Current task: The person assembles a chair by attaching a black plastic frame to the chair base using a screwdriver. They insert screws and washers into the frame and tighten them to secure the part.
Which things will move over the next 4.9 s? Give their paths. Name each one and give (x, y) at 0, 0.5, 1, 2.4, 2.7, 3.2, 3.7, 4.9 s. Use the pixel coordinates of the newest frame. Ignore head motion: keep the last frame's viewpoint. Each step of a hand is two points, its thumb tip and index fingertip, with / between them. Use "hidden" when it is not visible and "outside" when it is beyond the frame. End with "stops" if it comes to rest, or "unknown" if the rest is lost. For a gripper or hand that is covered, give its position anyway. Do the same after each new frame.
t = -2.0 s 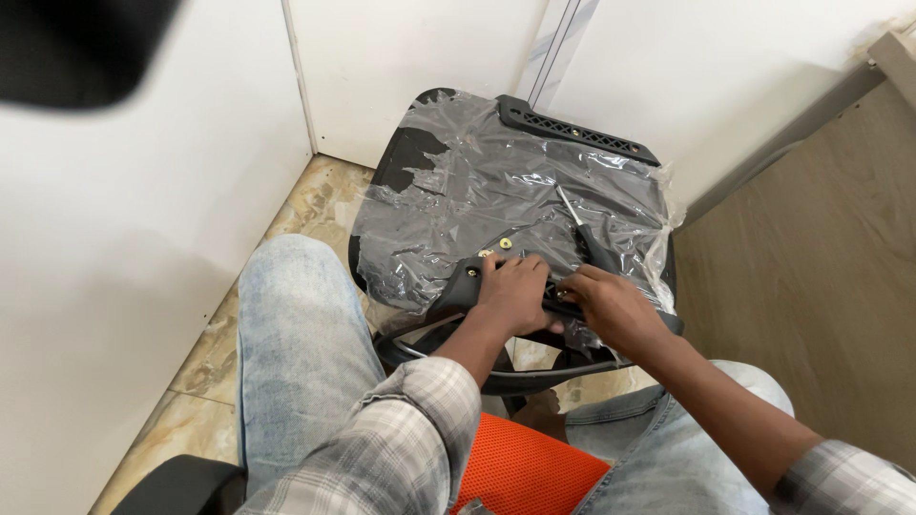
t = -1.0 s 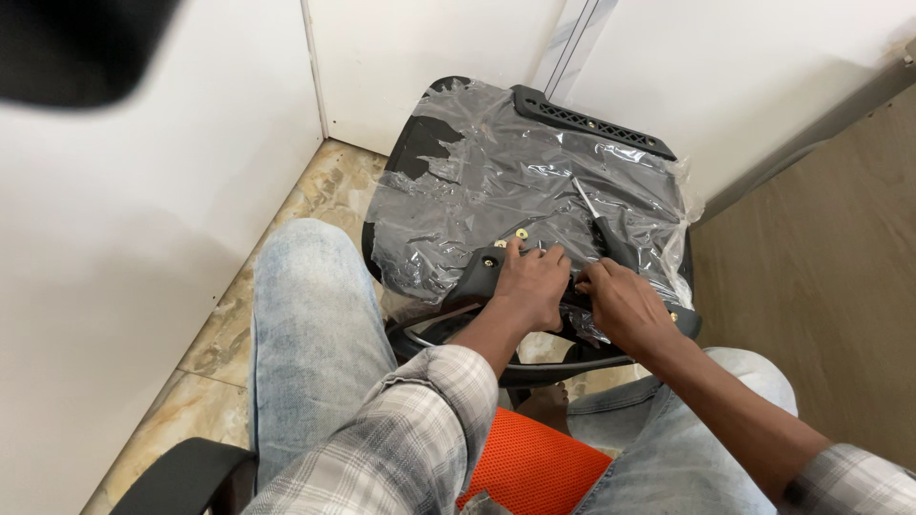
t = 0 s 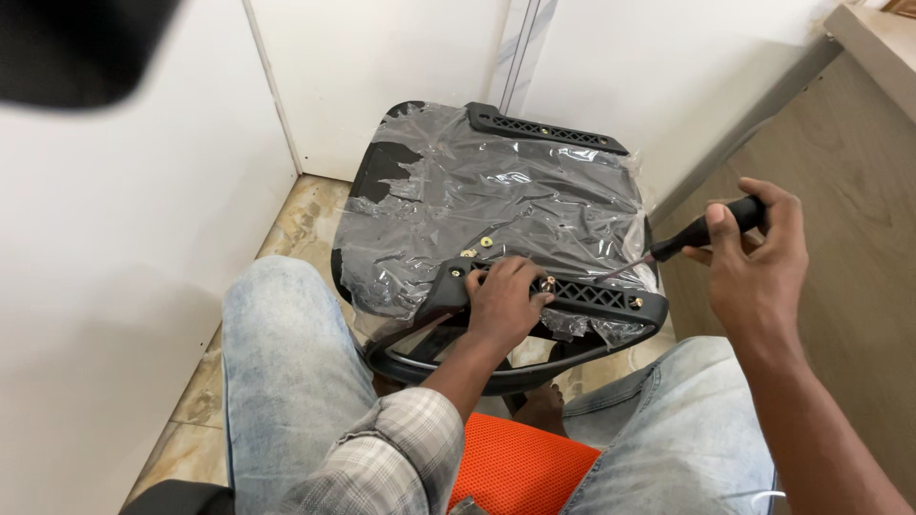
black-handled screwdriver: (680, 240) (723, 273) (758, 278) (754, 248) (740, 246) (782, 255) (710, 348) (641, 373)
plastic-wrapped chair seat: (491, 217) (491, 217) (491, 217) (491, 217) (491, 217) (491, 217) (509, 219) (522, 207)
black plastic armrest frame: (508, 318) (525, 321) (512, 301) (516, 290) (516, 290) (537, 303) (518, 312) (449, 268)
brass screw with washer: (550, 283) (461, 233) stops
left hand: (550, 298)/(545, 277) (572, 313)/(565, 283) (645, 320)/(645, 293) (761, 290)/(741, 229) (742, 277)/(726, 238) (514, 286)/(482, 237) (437, 328)/(435, 261) (453, 232)/(389, 229)
right hand: (717, 210)/(742, 190) (768, 250)/(796, 219) (809, 261)/(838, 239) (786, 243)/(776, 221) (740, 252)/(766, 220) (869, 223)/(889, 212) (652, 277)/(662, 297) (598, 298)/(612, 318)

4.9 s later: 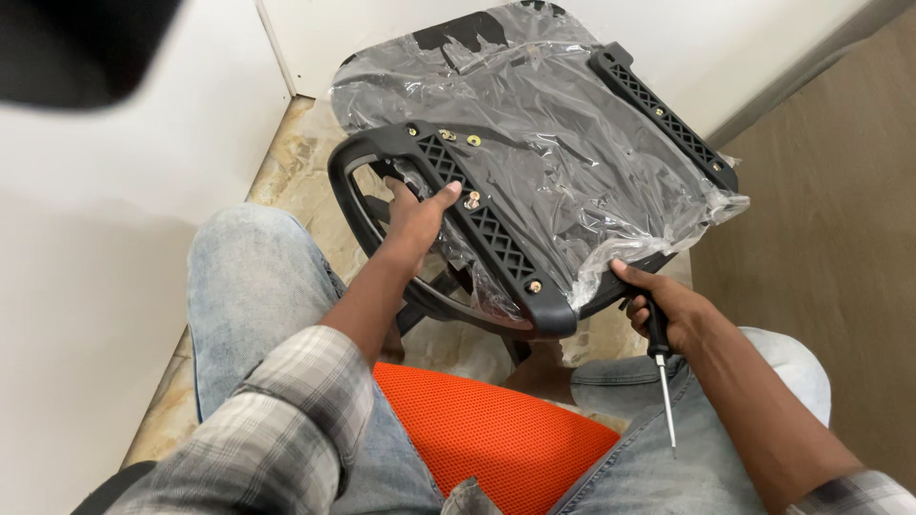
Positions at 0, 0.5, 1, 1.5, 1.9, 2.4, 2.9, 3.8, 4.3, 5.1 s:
black-handled screwdriver: (660, 348) (640, 352) (671, 267) (671, 231) (672, 261) (623, 229) (580, 222) (579, 211) (633, 208) (532, 130)
black plastic armrest frame: (451, 229) (442, 224) (438, 236) (435, 237) (421, 239) (414, 236) (415, 239) (404, 256) (437, 227) (431, 227)
brass screw with washer: (472, 199) (472, 199) (472, 199) (472, 199) (472, 199) (472, 199) (472, 199) (472, 199) (472, 199) (457, 186)
left hand: (455, 187)/(384, 181) (462, 200)/(409, 159) (539, 291)/(520, 268) (511, 293)/(527, 271) (523, 280)/(519, 270) (524, 277)/(518, 262) (522, 281)/(518, 265) (580, 224)/(583, 183) (517, 280)/(475, 229) (473, 194)/(462, 182)
right hand: (616, 262)/(630, 284) (607, 266)/(618, 293) (740, 201)/(747, 178) (760, 160)/(786, 146) (732, 214)/(781, 169) (667, 193)/(734, 148) (618, 221)/(611, 154) (579, 231)/(560, 169) (671, 228)/(683, 233) (579, 109)/(609, 60)

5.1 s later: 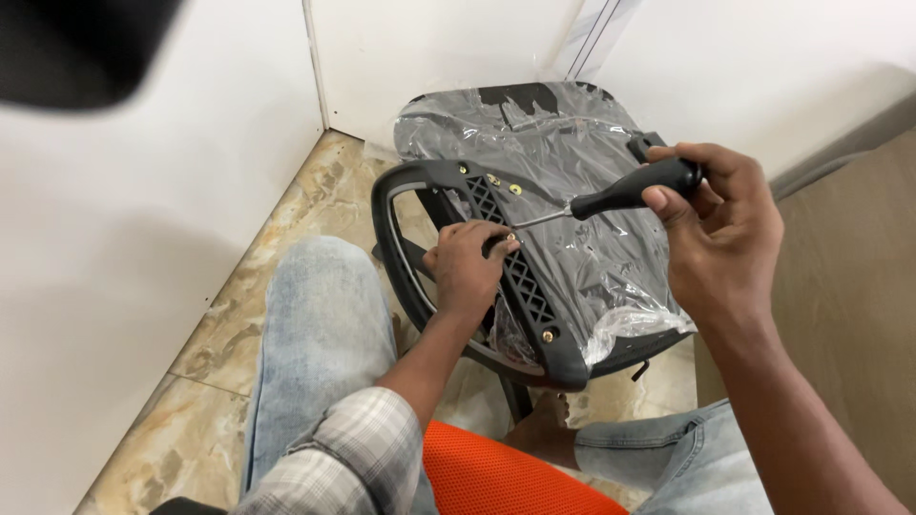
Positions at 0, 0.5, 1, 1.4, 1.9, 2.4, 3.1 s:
black-handled screwdriver: (601, 202) (579, 190) (570, 180) (561, 176) (586, 138) (600, 147) (591, 148)
left hand: (520, 245)/(510, 231) (519, 253)/(511, 232) (518, 247)/(510, 233) (516, 245)/(511, 235) (599, 174)/(581, 131) (615, 187)/(602, 142) (602, 180)/(583, 129)
right hand: (650, 190)/(683, 153) (624, 171)/(626, 121) (624, 162)/(609, 123) (608, 160)/(587, 119) (595, 153)/(613, 92) (598, 157)/(621, 122) (613, 158)/(601, 118)

